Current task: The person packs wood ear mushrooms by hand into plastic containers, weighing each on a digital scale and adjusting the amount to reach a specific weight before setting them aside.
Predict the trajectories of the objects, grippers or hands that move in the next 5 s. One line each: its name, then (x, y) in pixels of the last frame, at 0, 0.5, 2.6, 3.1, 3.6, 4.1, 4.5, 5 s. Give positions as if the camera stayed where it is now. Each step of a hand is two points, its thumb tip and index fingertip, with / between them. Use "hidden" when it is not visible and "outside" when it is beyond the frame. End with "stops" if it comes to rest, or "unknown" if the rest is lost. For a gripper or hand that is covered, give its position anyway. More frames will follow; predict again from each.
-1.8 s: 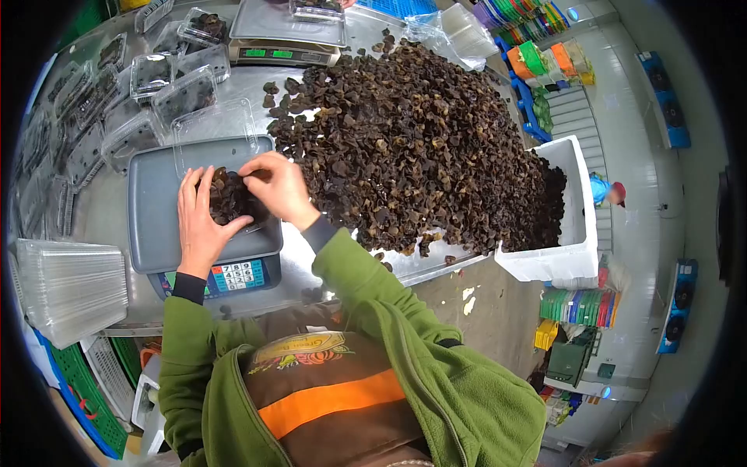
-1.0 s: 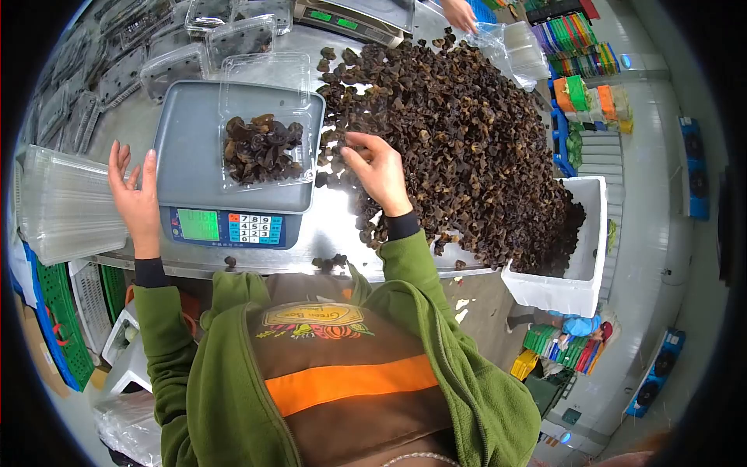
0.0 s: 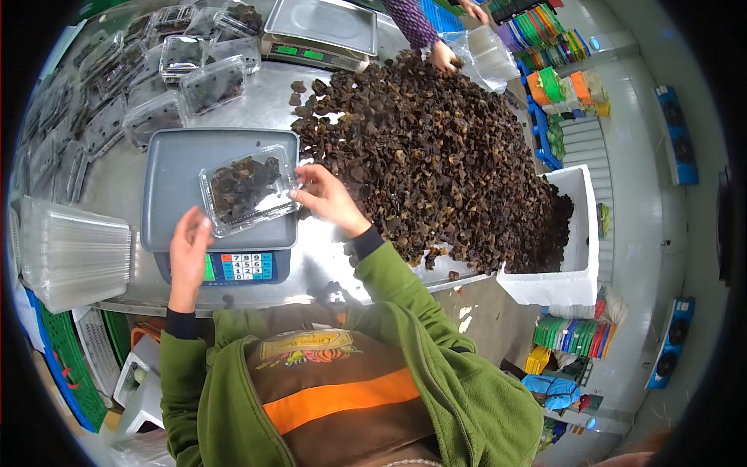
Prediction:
clear plastic clamshell container: (249, 190) (245, 174) hidden hidden hidden hidden hidden hidden
clear plastic clamshell container: hidden hidden hidden hidden (249, 171) (257, 176) (261, 181) (247, 165)
handful of wood ear mushrooms: (245, 189) (237, 176) hidden hidden hidden hidden hidden hidden
handful of wood ear mushrooms: hidden hidden hidden hidden hidden (384, 195) (308, 184) (254, 188)
left hand: (203, 222)/(198, 211) (206, 212)/(209, 210) (43, 277)/(43, 267) unknown
right hand: (291, 196)/(294, 177) (285, 197)/(292, 191) (427, 269)/(429, 265) (389, 266)/(428, 252) (380, 198)/(414, 169) (373, 197)/(386, 189) (298, 194)/(307, 164) (325, 170)/(343, 147)

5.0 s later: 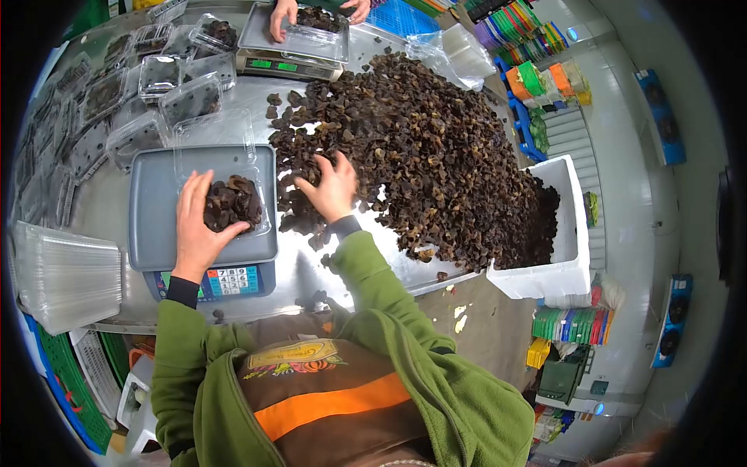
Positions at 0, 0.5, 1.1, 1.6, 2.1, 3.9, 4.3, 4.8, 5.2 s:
handful of wood ear mushrooms: (232, 203) (218, 210) (220, 202) (221, 208) (221, 208) hidden hidden hidden hidden
left hand: (237, 222)/(210, 172) (119, 213)/(102, 201) (231, 220)/(197, 166) (128, 187)/(113, 180) (160, 137)/(155, 145) (51, 299)/(53, 302) unknown
right hand: (302, 180)/(319, 156) (340, 193)/(342, 187) (224, 181)/(223, 160) (349, 206)/(346, 198) (356, 217)/(372, 202) (343, 234)/(341, 232) unknown

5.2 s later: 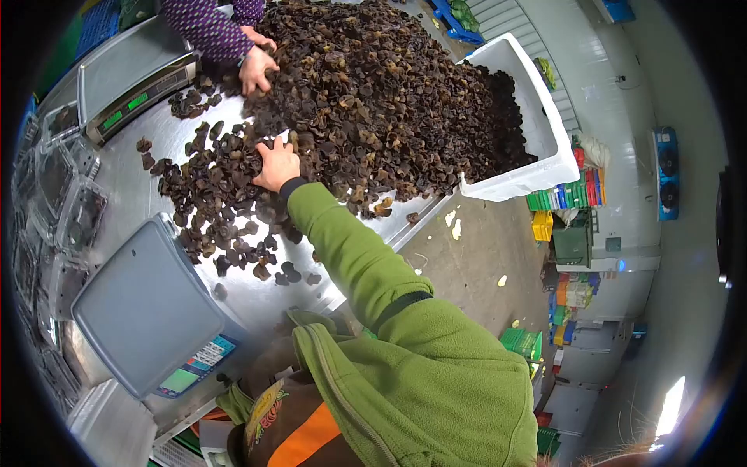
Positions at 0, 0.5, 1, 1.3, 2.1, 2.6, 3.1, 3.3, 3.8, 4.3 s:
clear plastic clamshell container: hidden (152, 293) (140, 288) (134, 287) (141, 294) (141, 294) (141, 294) (144, 297) (167, 293) hidden
handful of wood ear mushrooms: hidden (273, 181) (151, 313) (152, 308) (159, 310) (159, 310) (159, 310) (159, 310) (159, 308) hidden

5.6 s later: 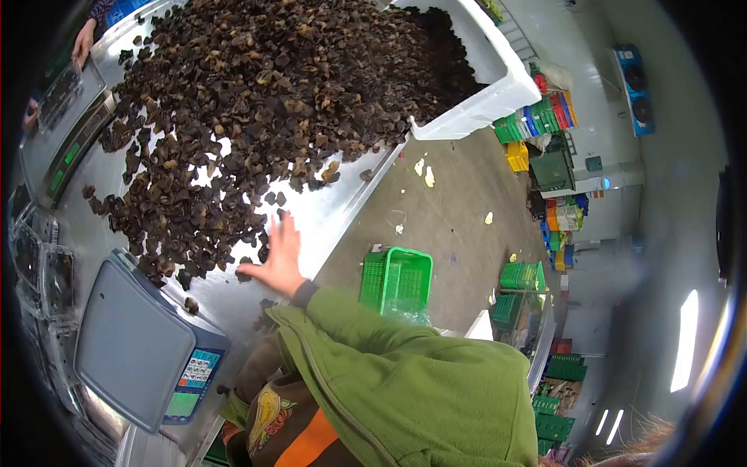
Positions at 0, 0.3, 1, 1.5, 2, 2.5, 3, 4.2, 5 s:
clear plastic clamshell container: hidden hidden (121, 326) (110, 343) (110, 331) (113, 338) (108, 332) (106, 337) (127, 338)
handful of wood ear mushrooms: hidden hidden (233, 161) (118, 341) (131, 341) (131, 352) (124, 350) stops

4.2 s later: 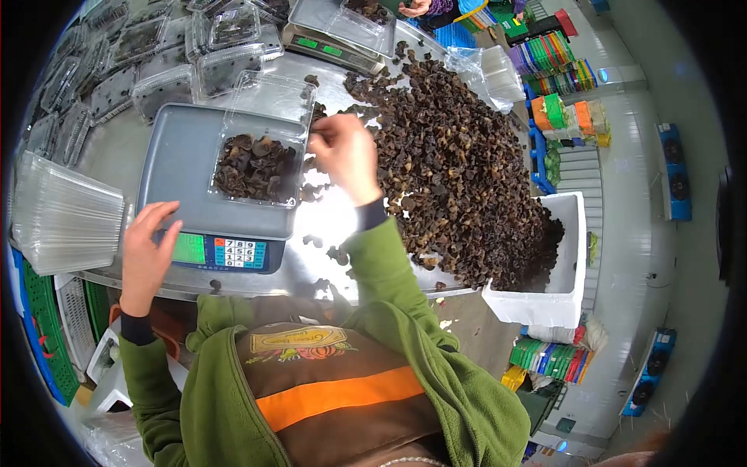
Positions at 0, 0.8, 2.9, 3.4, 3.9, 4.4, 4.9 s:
clear plastic clamshell container: (261, 145) (255, 169) hidden hidden hidden hidden hidden
clear plastic clamshell container: hidden hidden hidden hidden (232, 172) (234, 149) (240, 156)
handful of wood ear mushrooms: hidden hidden hidden (382, 151) (384, 189) (243, 169) (254, 178)
left hand: (174, 225)/(173, 203) (197, 175)/(201, 175) unknown
right hand: (312, 143)/(322, 125) (296, 191)/(303, 176) unknown

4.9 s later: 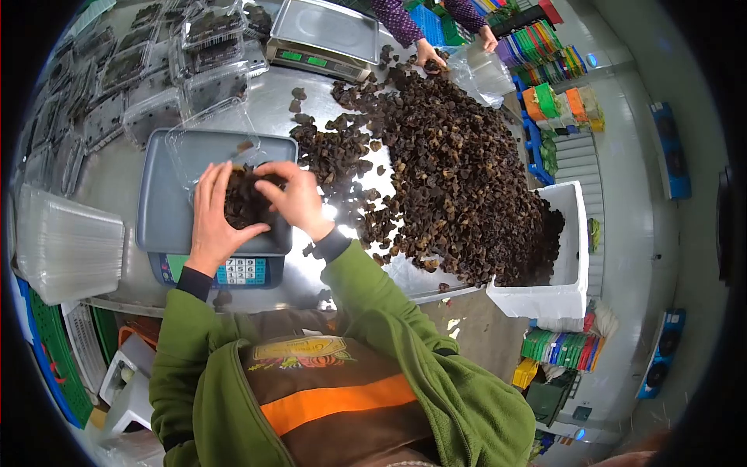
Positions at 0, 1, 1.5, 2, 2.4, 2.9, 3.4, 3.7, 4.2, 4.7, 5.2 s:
clear plastic clamshell container: (233, 175) (231, 180) (227, 177) (225, 186) (225, 186) (223, 181) (240, 200) (241, 199) (91, 57) hidden hidden
handful of wood ear mushrooms: (249, 196) (238, 197) (241, 194) (232, 203) (232, 203) (234, 202) (235, 199) (237, 200) (86, 57) hidden hidden
left hand: (257, 215)/(233, 167) (239, 305)/(235, 302) (233, 229)/(231, 219) (202, 290)/(196, 292) (239, 303)/(230, 302) (230, 238)/(203, 215) (205, 239)/(203, 230) (222, 247)/(215, 239) (56, 135)/(64, 126) (63, 269)/(58, 270) (35, 268)/(41, 266)
right hand: (261, 187)/(261, 175) (375, 235)/(379, 221) (287, 197)/(283, 177) (309, 170)/(305, 159) (308, 165)/(302, 159) (239, 99)/(243, 107) (290, 196)/(284, 177) (292, 208)/(291, 195) (194, 110)/(201, 76) (322, 212)/(319, 205) (339, 230)/(337, 225)

